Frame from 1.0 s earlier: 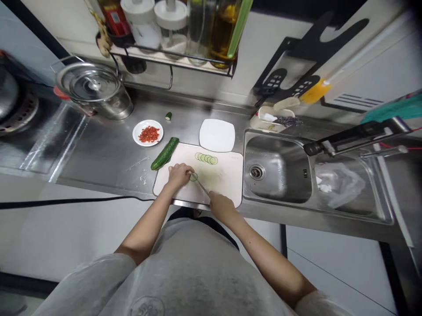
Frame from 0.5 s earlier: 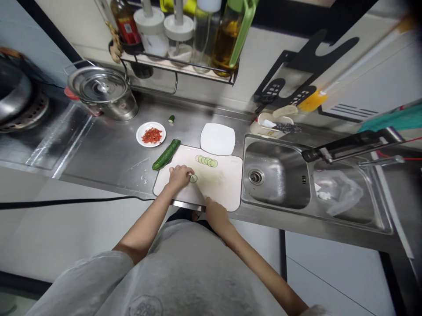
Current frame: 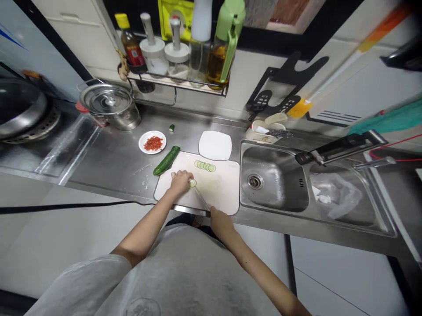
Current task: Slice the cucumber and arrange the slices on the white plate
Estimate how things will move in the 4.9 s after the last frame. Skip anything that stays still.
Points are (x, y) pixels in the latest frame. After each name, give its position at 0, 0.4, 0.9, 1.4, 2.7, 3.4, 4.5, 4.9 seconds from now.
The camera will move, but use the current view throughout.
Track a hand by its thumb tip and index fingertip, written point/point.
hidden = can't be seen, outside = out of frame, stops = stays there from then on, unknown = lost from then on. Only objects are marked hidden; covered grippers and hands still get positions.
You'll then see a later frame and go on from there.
kitchen knife: (202, 200) (210, 201) (218, 193) (232, 192) (212, 193) (206, 191) stops
cucumber slice: (193, 183) (193, 185) (181, 183) hidden hidden hidden hidden hidden
cucumber slice: (196, 164) (196, 164) (196, 164) (196, 164) (197, 181) stops
left hand: (187, 181)/(193, 180) (187, 184)/(191, 185) (176, 181)/(178, 179) (192, 174)/(193, 170) (192, 177)/(196, 176) stops
right hand: (215, 216)/(211, 212) (220, 214)/(218, 212) (224, 204)/(224, 202) (233, 202)/(234, 199) (222, 207)/(220, 205) (216, 203)/(215, 202) stops

